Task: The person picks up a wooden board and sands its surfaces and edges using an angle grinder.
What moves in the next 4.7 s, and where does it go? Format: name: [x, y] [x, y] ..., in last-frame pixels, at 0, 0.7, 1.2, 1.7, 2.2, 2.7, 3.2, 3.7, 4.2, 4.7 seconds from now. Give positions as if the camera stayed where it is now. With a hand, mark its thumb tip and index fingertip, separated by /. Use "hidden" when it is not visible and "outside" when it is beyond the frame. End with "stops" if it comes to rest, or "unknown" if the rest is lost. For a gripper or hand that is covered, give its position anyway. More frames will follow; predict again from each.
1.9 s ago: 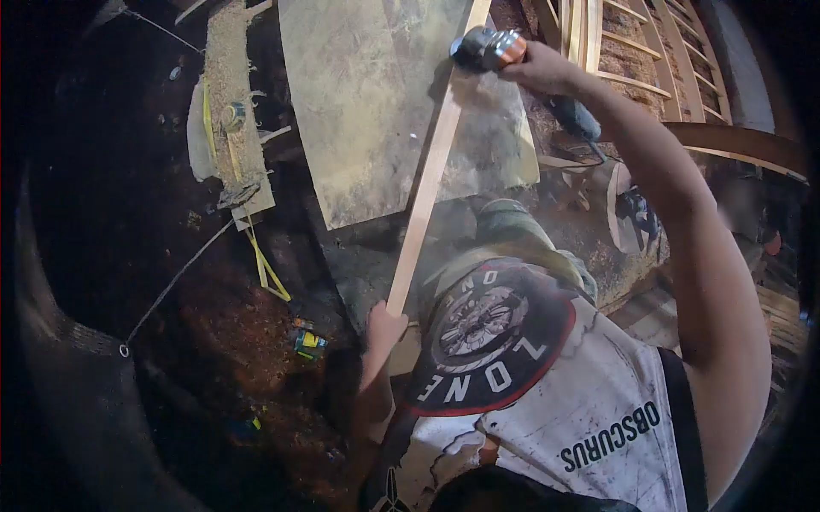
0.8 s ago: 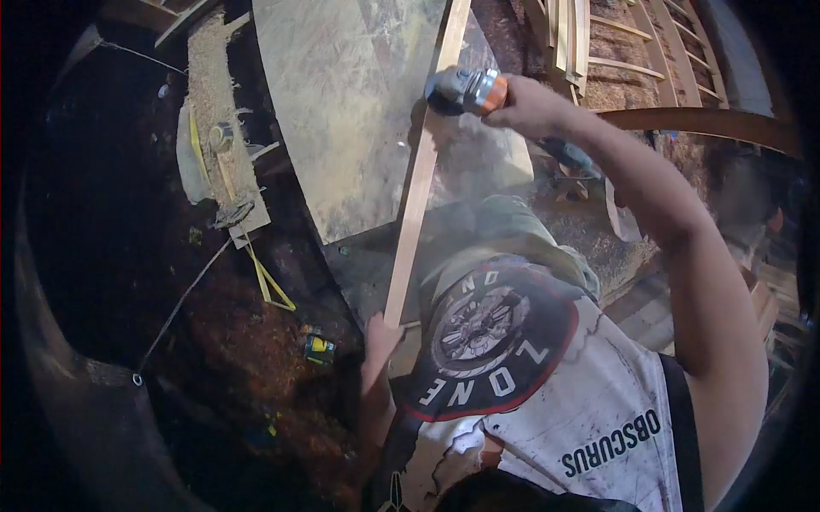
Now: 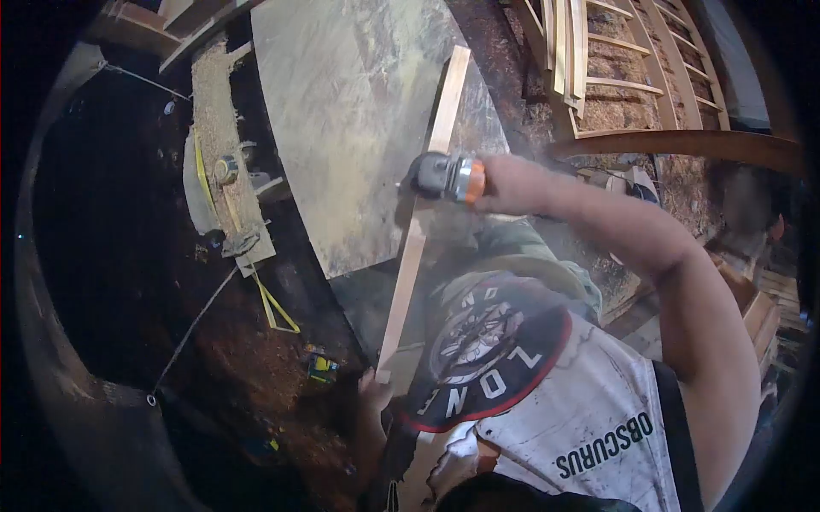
long narrow wooden board: [418, 234] [410, 208] [399, 208] [427, 166] [419, 147] [408, 131] [407, 133] [405, 137] [410, 157] [417, 177]
orange and grey angle grinder: [477, 183] [513, 75] [520, 73] [569, 162] [513, 175] [423, 271] [401, 281] [461, 174] [531, 147] [453, 241]
left hand: [390, 380]/[382, 378] [381, 364]/[372, 363] [377, 356]/[367, 356] [395, 254]/[377, 250] [353, 268]/[357, 274] [349, 220]/[366, 226] [345, 221]/[363, 227] [334, 254]/[353, 261] [339, 296]/[344, 305] [385, 286]/[371, 281]
right hand: [480, 202]/[478, 177] [500, 100]/[504, 89] [508, 96]/[515, 82] [558, 157]/[554, 157] [502, 192]/[503, 177] [436, 283]/[426, 253] [414, 293]/[407, 263] [460, 197]/[457, 170] [518, 162]/[517, 147] [462, 258]/[465, 229]

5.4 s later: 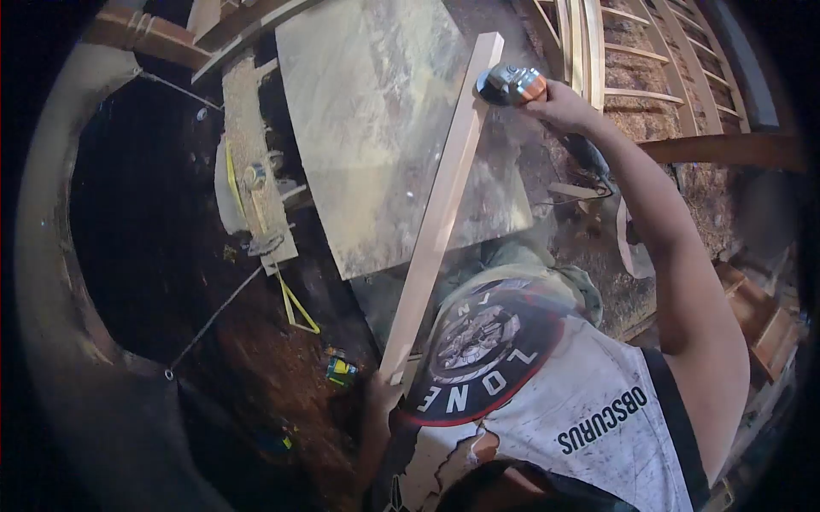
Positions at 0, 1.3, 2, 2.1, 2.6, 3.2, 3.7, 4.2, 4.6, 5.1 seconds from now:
long narrow wooden board: [438, 218] [420, 242] [419, 222] [417, 224] [411, 244] [416, 244] [415, 244] [410, 239] [403, 250] [421, 236]
orange and grey angle grinder: [534, 92] [460, 203] [486, 116] [476, 145] [489, 91] [443, 253] [474, 93] [459, 157] [476, 84] [462, 182]
left hand: [400, 384]/[390, 374] [391, 395]/[378, 389] [393, 365]/[380, 358] [392, 364]/[379, 357] [389, 362]/[380, 358] [399, 350]/[388, 341] [392, 357]/[381, 349] [385, 366]/[374, 360] [383, 368]/[372, 363] [398, 341]/[392, 345]
right hand: [525, 109]/[528, 98] [466, 218]/[467, 193] [487, 132]/[485, 117] [482, 152]/[480, 134] [480, 109]/[485, 98] [454, 263]/[453, 237] [468, 115]/[470, 105] [464, 172]/[464, 152] [469, 106]/[473, 96] [464, 203]/[463, 188]

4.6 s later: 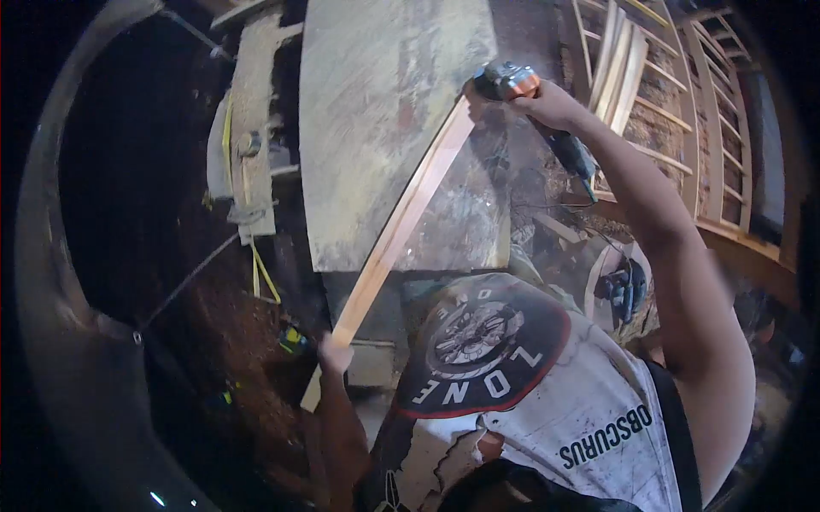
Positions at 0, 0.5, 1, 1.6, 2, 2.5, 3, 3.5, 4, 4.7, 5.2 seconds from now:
long narrow wooden board: [397, 230] [422, 221] [437, 208] [436, 212] [433, 211] [429, 213] [433, 197] [420, 203] [425, 191] [443, 177] [442, 179]
orange and grey angle grinder: [527, 90] [486, 179] [447, 246] [513, 137] [477, 216] [470, 224] [517, 92] [542, 19] [512, 105] [465, 204] [477, 148]
left hand: [348, 346]/[338, 339] [373, 323]/[365, 325] [351, 323]/[357, 341] [357, 312]/[363, 327] [362, 304]/[364, 316] [366, 313]/[366, 320] [356, 334]/[354, 339] [343, 347]/[343, 350] [356, 275]/[362, 288] [370, 264]/[381, 278] [363, 275]/[373, 284]
right hand: [514, 109]/[519, 100] [483, 201]/[485, 185] [455, 266]/[460, 238] [498, 163]/[503, 152] [480, 234]/[483, 214] [473, 247]/[476, 220] [510, 113]/[513, 102] [528, 33]/[540, 35] [502, 123]/[507, 114] [467, 226]/[469, 210] [473, 172]/[477, 160]

